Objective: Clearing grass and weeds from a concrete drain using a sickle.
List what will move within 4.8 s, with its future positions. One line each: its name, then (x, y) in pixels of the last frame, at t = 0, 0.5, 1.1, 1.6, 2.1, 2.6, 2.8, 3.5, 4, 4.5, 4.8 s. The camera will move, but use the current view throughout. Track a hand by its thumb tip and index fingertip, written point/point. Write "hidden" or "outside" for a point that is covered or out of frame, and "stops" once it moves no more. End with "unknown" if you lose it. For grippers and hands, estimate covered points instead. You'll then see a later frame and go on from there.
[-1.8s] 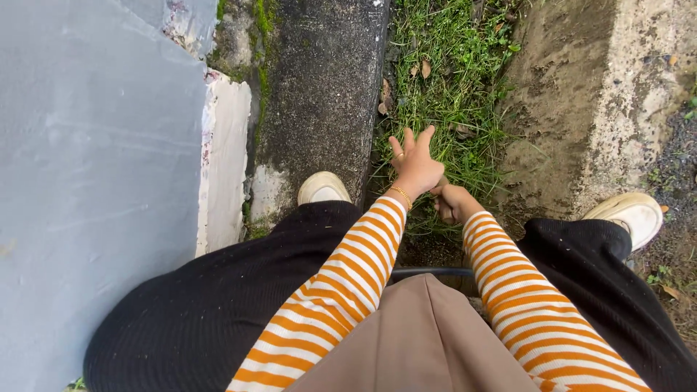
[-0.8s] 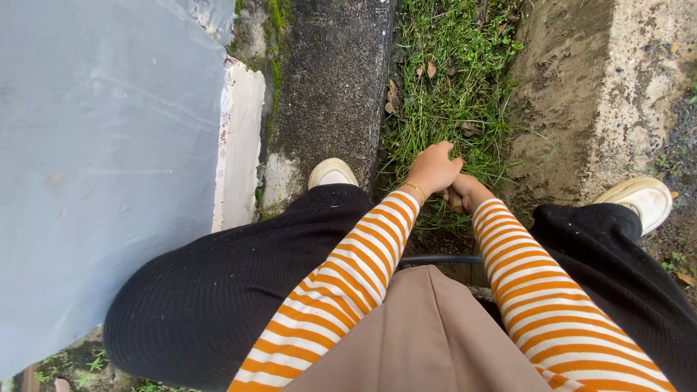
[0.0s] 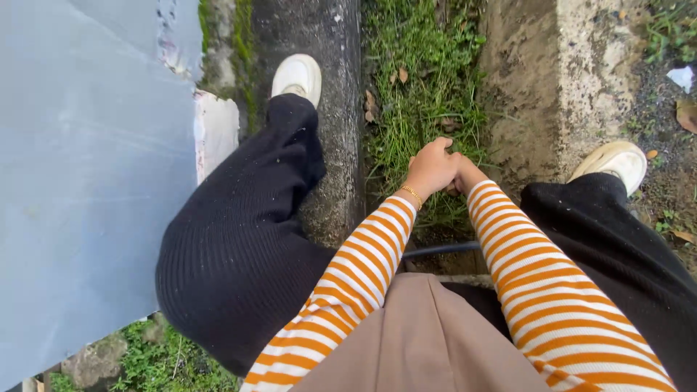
sickle with wooden handle: (446, 165) (449, 148) (455, 110) (473, 83) (422, 144) (517, 40) (409, 201) (430, 181) (446, 165) (604, 26) (451, 204)
left hand: (458, 154)/(450, 142) (448, 159)/(442, 149) (414, 99)/(418, 106) (371, 89)/(379, 60) (361, 119)/(363, 90) (357, 123)/(361, 95) (359, 120)/(364, 93) (358, 121)/(364, 96) (363, 127)/(367, 103) (362, 117)/(367, 91) (366, 116)/(370, 91)
right hand: (457, 198)/(456, 212) (442, 171)/(443, 188) (462, 112)/(457, 136) (442, 125)/(448, 118) (442, 181)/(442, 188) (464, 73)/(483, 64) (400, 241)/(408, 241) outside (444, 184)/(438, 202) (552, 43)/(554, 49) (448, 229)/(450, 239)

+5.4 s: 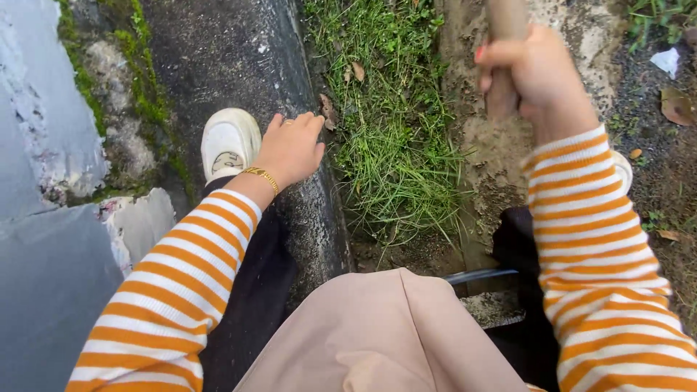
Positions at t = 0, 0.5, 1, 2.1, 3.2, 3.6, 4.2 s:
sickle with wooden handle: (505, 22) (423, 218) (455, 4) (421, 54) outside (405, 116) outside
left hand: (317, 146)/(318, 122) (318, 150)/(319, 125) (318, 145)/(317, 121) (317, 145)/(315, 125) (301, 126)/(299, 98) (315, 120)/(314, 91) (312, 120)/(312, 92)
right hand: (480, 56)/(485, 45) (431, 247)/(440, 250) (423, 26)/(433, 29) (399, 110)/(409, 108) outside (402, 149)/(412, 151) outside

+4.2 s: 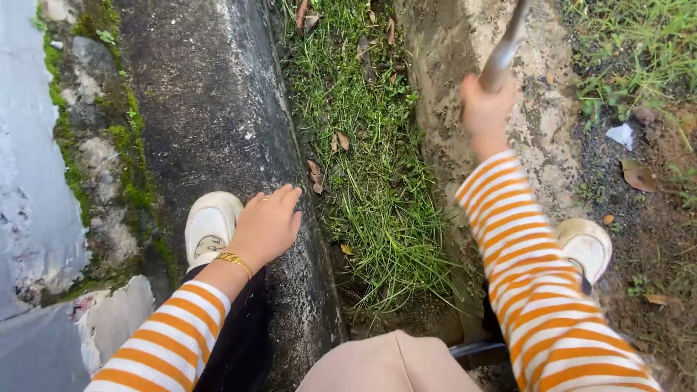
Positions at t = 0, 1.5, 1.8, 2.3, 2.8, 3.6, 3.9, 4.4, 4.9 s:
sickle with wooden handle: (509, 41) (418, 258) (460, 151) (421, 251) (381, 267) (446, 266) (377, 264) (438, 137) (422, 273)
left hand: (298, 216)/(297, 190) (316, 225)/(315, 201) (318, 227)/(317, 202) (319, 228)/(318, 204) (319, 226)/(319, 202) (317, 225)/(317, 201) stops
right hand: (462, 75)/(474, 78) (419, 292)/(421, 294) (461, 214)/(467, 190) (423, 266)/(429, 287) (382, 310)/(387, 301) (473, 287)/(484, 289) (420, 290)/(421, 277) (423, 160)/(432, 135) (439, 303)/(448, 297)

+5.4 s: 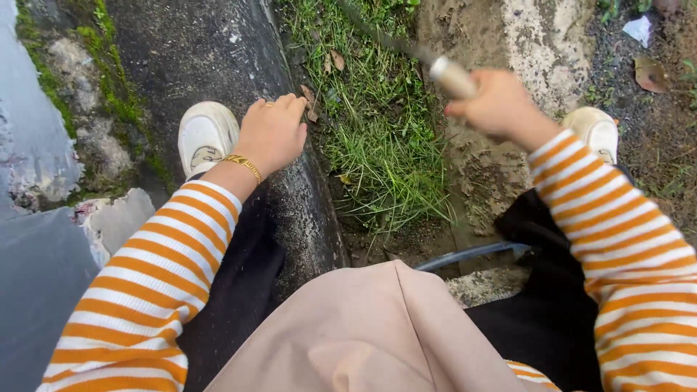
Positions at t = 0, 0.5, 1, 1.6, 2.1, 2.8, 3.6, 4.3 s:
sickle with wooden handle: (419, 54) (444, 211) (431, 8) (401, 157) (439, 143) (479, 10) (421, 97) (463, 153)
right hand: (452, 107)/(463, 97) (454, 232)/(466, 227) (412, 76)/(419, 56) (436, 189)/(451, 185) (433, 166)/(443, 160) (455, 81)/(471, 59) (453, 157)/(458, 142) (497, 156)/(501, 151)

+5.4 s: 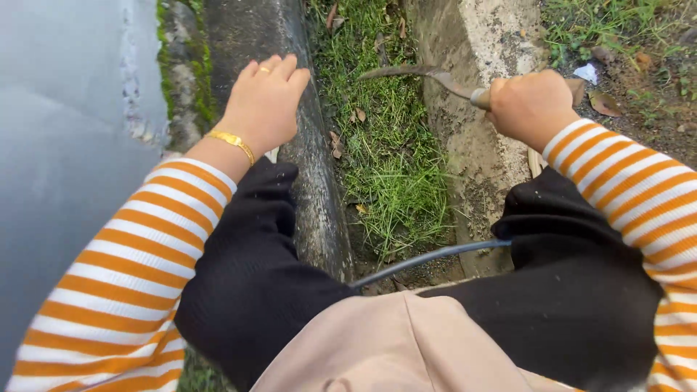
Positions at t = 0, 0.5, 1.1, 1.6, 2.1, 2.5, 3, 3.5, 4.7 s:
sickle with wooden handle: (449, 81) (443, 48) (389, 59) outside (381, 7) outside (353, 35) (350, 49) (409, 228)
left hand: (283, 105)/(300, 72) (256, 63)/(254, 51) (273, 52)/(267, 41) (240, 39)/(238, 27) (299, 87)/(292, 69) (309, 116)/(280, 91) (291, 94)/(269, 72) (285, 113)/(275, 99) (395, 342)/(376, 352)
right hand: (484, 104)/(518, 104) (478, 64)/(495, 61) (414, 51)/(420, 47) outside outside outside (372, 59)/(380, 59) (368, 70)/(370, 67) (437, 217)/(429, 189)

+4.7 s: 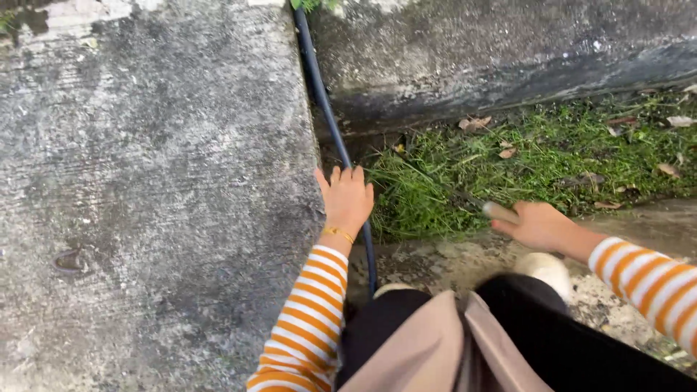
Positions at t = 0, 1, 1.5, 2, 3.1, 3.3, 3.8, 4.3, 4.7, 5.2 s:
sickle with wooden handle: (475, 203) (507, 165) (505, 182) (497, 187) (503, 186) (472, 187) (517, 216) (484, 214) (543, 189) (495, 227)
left hand: (369, 186)/(358, 169) (428, 211)/(419, 202) (428, 237)/(413, 229) (430, 210)/(415, 198) (416, 220)/(406, 206) (413, 216)/(404, 203) (408, 217)/(397, 204) (408, 217)/(398, 204) (405, 218)/(396, 205) (401, 211)/(392, 200)
right hand: (494, 227)/(518, 223) (532, 174)/(541, 173) (516, 182)/(528, 181) (527, 202)/(525, 195) (541, 198)/(538, 193) (521, 210)/(517, 204) (556, 223)/(551, 219) (522, 218)/(519, 217) (575, 199)/(571, 191) (519, 240)/(524, 228)

